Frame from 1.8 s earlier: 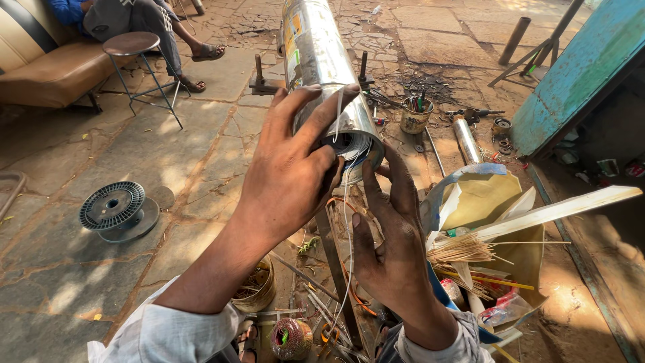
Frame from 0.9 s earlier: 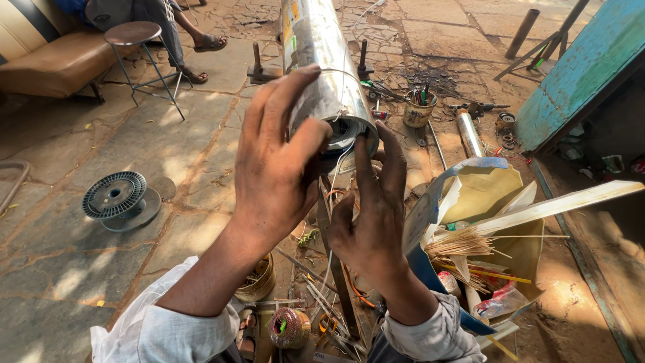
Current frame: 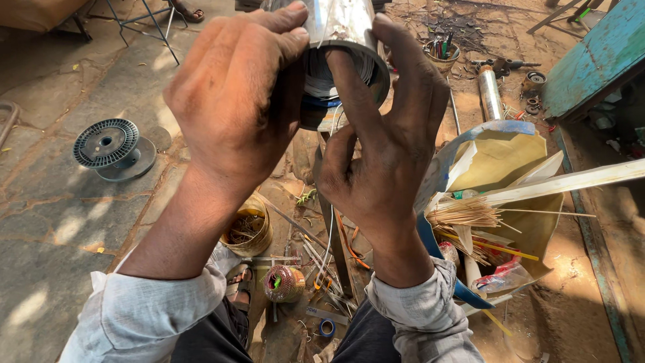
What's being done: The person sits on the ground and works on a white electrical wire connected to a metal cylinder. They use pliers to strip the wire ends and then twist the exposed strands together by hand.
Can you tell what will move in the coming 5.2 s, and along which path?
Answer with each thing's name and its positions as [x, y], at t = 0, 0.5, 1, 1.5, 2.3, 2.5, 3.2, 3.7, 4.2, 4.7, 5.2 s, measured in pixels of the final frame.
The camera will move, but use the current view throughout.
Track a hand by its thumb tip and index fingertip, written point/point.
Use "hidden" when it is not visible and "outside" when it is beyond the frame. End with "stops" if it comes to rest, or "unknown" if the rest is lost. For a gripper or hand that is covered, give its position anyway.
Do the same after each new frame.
white wire leads: [332, 202] [332, 202] [332, 202] [332, 202] [317, 151] [321, 157] [343, 230] [378, 280] [405, 321] [384, 343] outside
left hand: [292, 54]/[290, 48] [280, 69]/[278, 40] [289, 99]/[273, 28] [300, 96]/[266, 31] [322, 180]/[331, 162] [335, 172]/[338, 164] [364, 259]/[397, 269] [395, 318]/[420, 325] [396, 317]/[423, 353] [394, 359]/outside [426, 357]/[473, 358]
right hand: [355, 127]/[341, 53] [347, 117]/[335, 43] [345, 106]/[397, 59] [348, 94]/[378, 56] [330, 97]/[379, 31] [334, 114]/[369, 65] [401, 220]/[393, 188] [410, 204]/[398, 182] outside [381, 336]/[387, 307] outside

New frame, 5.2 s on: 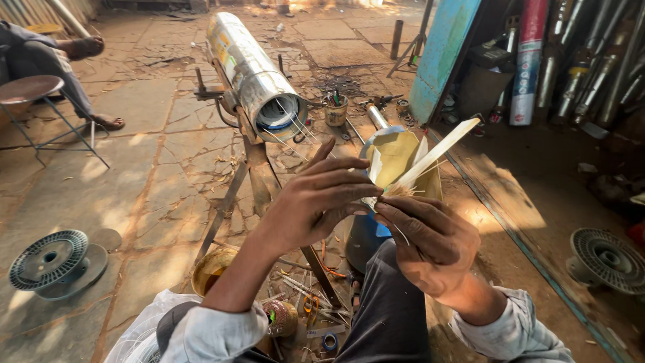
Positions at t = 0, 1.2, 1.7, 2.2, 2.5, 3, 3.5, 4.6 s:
white wire leads: [371, 202] hidden hidden hidden hidden [334, 172] [334, 172] [349, 206]
red-handled scissors: hidden hidden outside outside outside [416, 325] [385, 350] [422, 240]
left hand: [360, 210]/[374, 195] [357, 250]/[373, 237] unknown
right hand: [382, 224]/[383, 217] outside outside outside outside [467, 349]/[441, 326] [387, 318]/[376, 310] [419, 213]/[417, 198]

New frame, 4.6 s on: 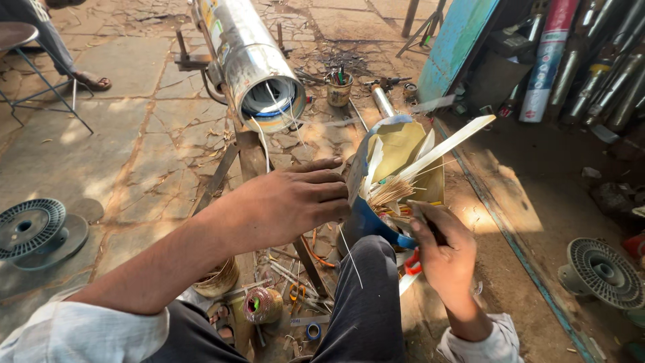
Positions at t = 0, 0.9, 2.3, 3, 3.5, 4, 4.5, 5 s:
white wire leads: [338, 224] [329, 201] [355, 175] [351, 200] [345, 206] [350, 170] [340, 195] [341, 208]
red-handled scissors: [414, 252] [474, 225] [365, 235] [500, 167] [507, 181] [373, 235] [456, 212] [439, 182]
left hand: [324, 223]/[352, 207] [325, 199]/[327, 194] [324, 193]/[344, 171] [333, 189]/[345, 188] [330, 198]/[341, 195] [321, 182]/[338, 160] [325, 192]/[332, 189] [332, 205]/[338, 199]
right hand: [414, 222]/[413, 206] [414, 238]/[425, 237] [366, 181]/[364, 168] [393, 201]/[394, 189] [400, 257]/[398, 253] [364, 178]/[358, 161] [469, 165]/[470, 150] [370, 232]/[375, 219]

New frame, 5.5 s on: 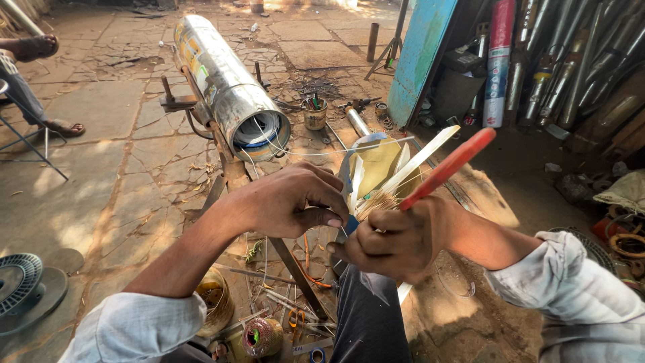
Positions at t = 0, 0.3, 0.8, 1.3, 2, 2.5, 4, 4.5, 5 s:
white wire leads: [342, 228] [334, 238] [335, 181] [336, 193] [315, 203] [312, 159] [316, 198] [258, 192] [293, 206]
red-handled scissors: [413, 198] [519, 241] [457, 194] [396, 149] [403, 156] [408, 223] [417, 150] [541, 216] [508, 199]
left hand: [336, 226]/[343, 226] [327, 237]/[336, 236] [322, 180]/[333, 170] [330, 188]/[332, 184] [305, 199]/[311, 195] [297, 166]/[303, 157] [304, 196]/[308, 193] [247, 205]/[251, 193] [265, 250]/[283, 238]
right hand: [354, 248]/[347, 244] [436, 295]/[444, 293] [402, 159]/[402, 140] [340, 211]/[347, 191] [347, 214]/[331, 209] [381, 152]/[370, 132] [349, 208]/[334, 199] [467, 264]/[470, 238] [446, 262]/[428, 234]

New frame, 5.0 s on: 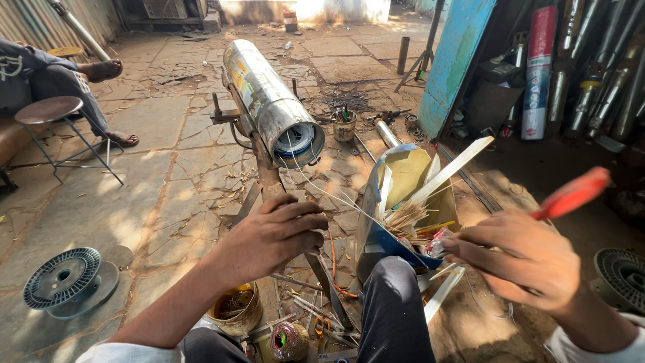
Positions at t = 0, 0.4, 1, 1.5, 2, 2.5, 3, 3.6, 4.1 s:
white wire leads: [328, 212] [344, 239] [348, 247] [349, 225] [350, 165] [358, 199] [350, 203] [347, 159] [360, 176]
red-handled scissors: [544, 212] [443, 212] [487, 230] [436, 176] [463, 218] [472, 193] [455, 135] [457, 228] [456, 228]
left hand: [301, 252]/[318, 242] [320, 234]/[343, 226] [338, 240]/[347, 244] [334, 228]/[341, 226] [344, 173]/[344, 163] [352, 199]/[355, 174] [344, 205]/[346, 200] [333, 169]/[333, 165] [343, 191]/[351, 176]
right hand: [479, 273]/[461, 243] [379, 272]/[362, 263] [421, 298]/[422, 295] [376, 240]/[353, 241] [404, 145]/[397, 135] [443, 109]/[431, 95] [374, 214]/[354, 207] [406, 152]/[398, 141] [402, 145]/[395, 135]

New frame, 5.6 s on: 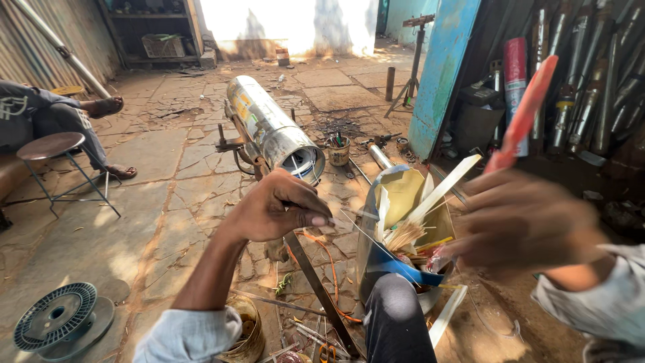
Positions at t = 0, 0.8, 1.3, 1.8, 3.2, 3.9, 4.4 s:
white wire leads: [341, 214] [360, 219] hidden hidden hidden hidden [352, 267]
red-handled scissors: [502, 159] [537, 170] outside hidden hidden hidden hidden
orange cable: [334, 274] [334, 274] [334, 274] [334, 274] [285, 252] [336, 243] [345, 218]
left hand: [327, 224]/[332, 221] [354, 221]/[357, 215] [372, 327]/[370, 324] [304, 356]/[297, 347] [247, 331]/[252, 328] [331, 310]/[326, 302] [335, 339]/[340, 322]
right hand: [410, 238]/[400, 225] [513, 87]/[509, 84] outside outside [317, 257]/[319, 266] [383, 182]/[382, 186] [407, 152]/[410, 161]

